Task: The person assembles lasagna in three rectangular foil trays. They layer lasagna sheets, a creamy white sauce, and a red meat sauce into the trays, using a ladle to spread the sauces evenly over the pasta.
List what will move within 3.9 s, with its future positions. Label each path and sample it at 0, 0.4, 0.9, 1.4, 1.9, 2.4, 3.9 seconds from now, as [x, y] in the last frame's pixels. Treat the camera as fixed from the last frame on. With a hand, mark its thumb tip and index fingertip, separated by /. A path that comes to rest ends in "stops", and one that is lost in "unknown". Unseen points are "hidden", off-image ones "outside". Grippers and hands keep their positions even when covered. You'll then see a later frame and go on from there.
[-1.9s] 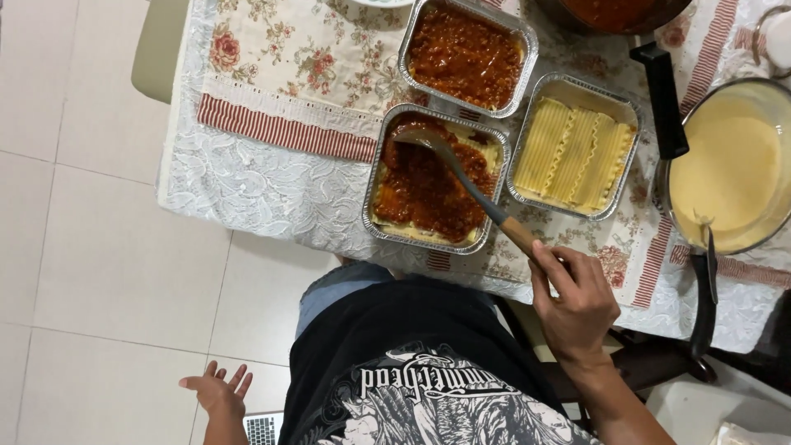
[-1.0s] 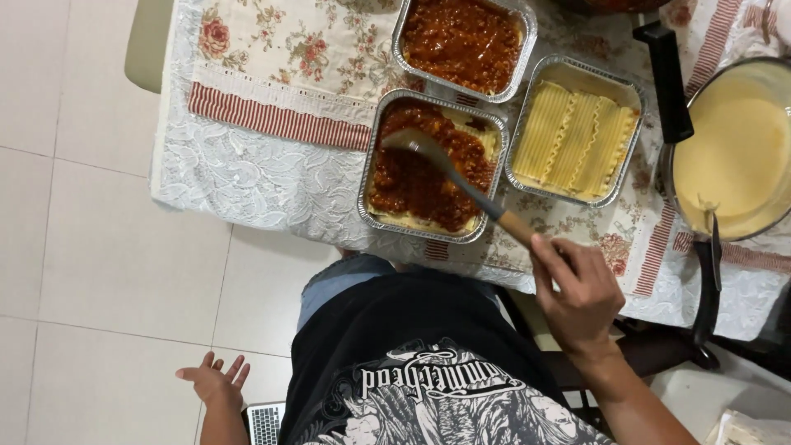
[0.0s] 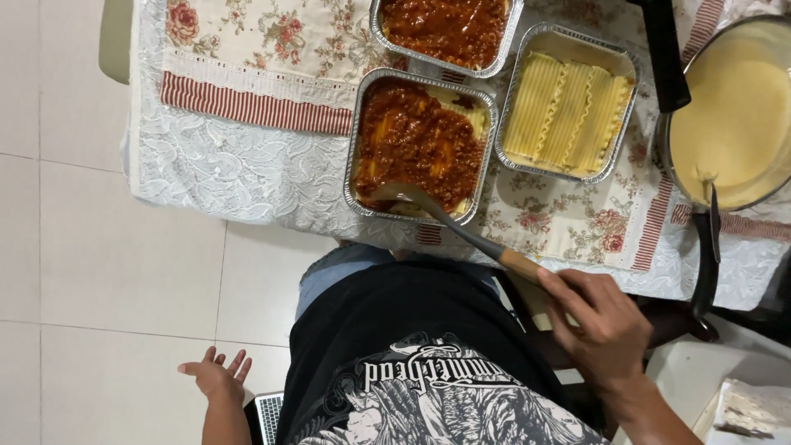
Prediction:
gray ladle with wooden handle: [480, 242] [495, 226] [512, 262] [519, 265] [528, 251] [539, 190] [537, 198]
left hand: [180, 368]/[213, 351] [183, 352]/[215, 338] [178, 342]/[212, 331] [169, 346]/[203, 333] [168, 343]/[201, 330] [162, 352]/[198, 338] unknown
right hand: [552, 288]/[544, 268] [555, 276]/[557, 259] [571, 313]/[573, 298] [578, 319]/[580, 305] [583, 307]/[587, 294] [583, 251]/[590, 234] [585, 272]/[576, 264]

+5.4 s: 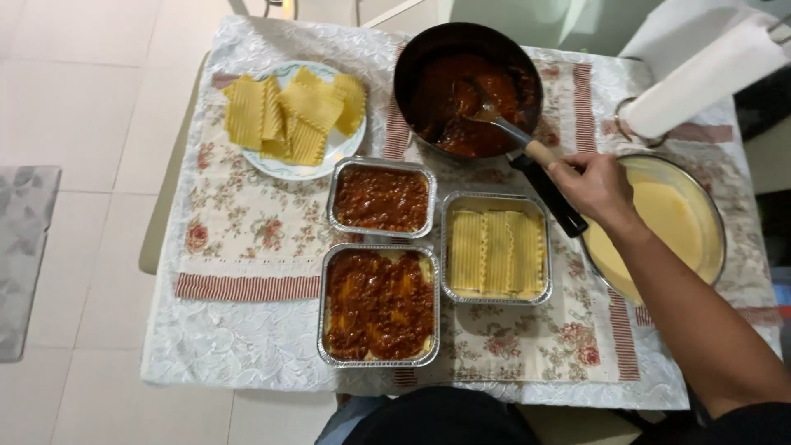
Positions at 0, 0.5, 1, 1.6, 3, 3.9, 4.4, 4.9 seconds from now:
gray ladle with wooden handle: [517, 133] [534, 206] [453, 331] [446, 354] [415, 348] [434, 355] [436, 398] [422, 437]
right hand: [552, 170]/[561, 165] [592, 267]/[605, 250] [487, 395]/[493, 373] [476, 436]/[480, 420] [447, 413]/[441, 403] [467, 419]/[468, 411] outside outside

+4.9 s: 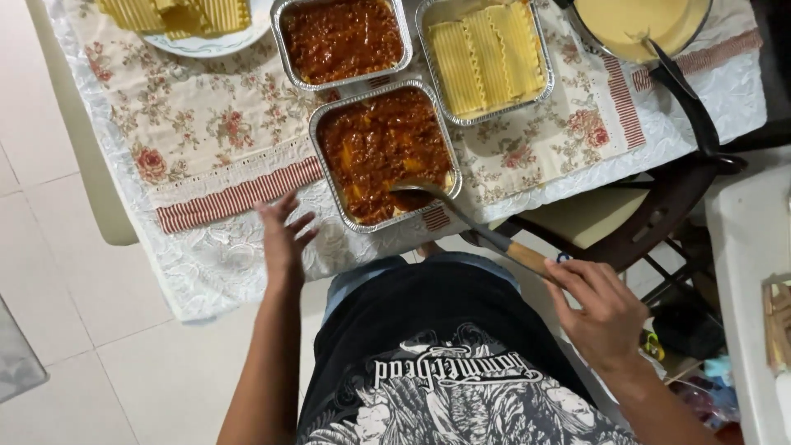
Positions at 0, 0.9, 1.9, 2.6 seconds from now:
gray ladle with wooden handle: [487, 234] [494, 211] outside outside
left hand: [258, 203]/[295, 192] [327, 172]/[340, 175] [316, 161]/[326, 170] [314, 235]/[345, 220]
right hand: [546, 277]/[548, 263] [555, 254]/[561, 229] outside outside

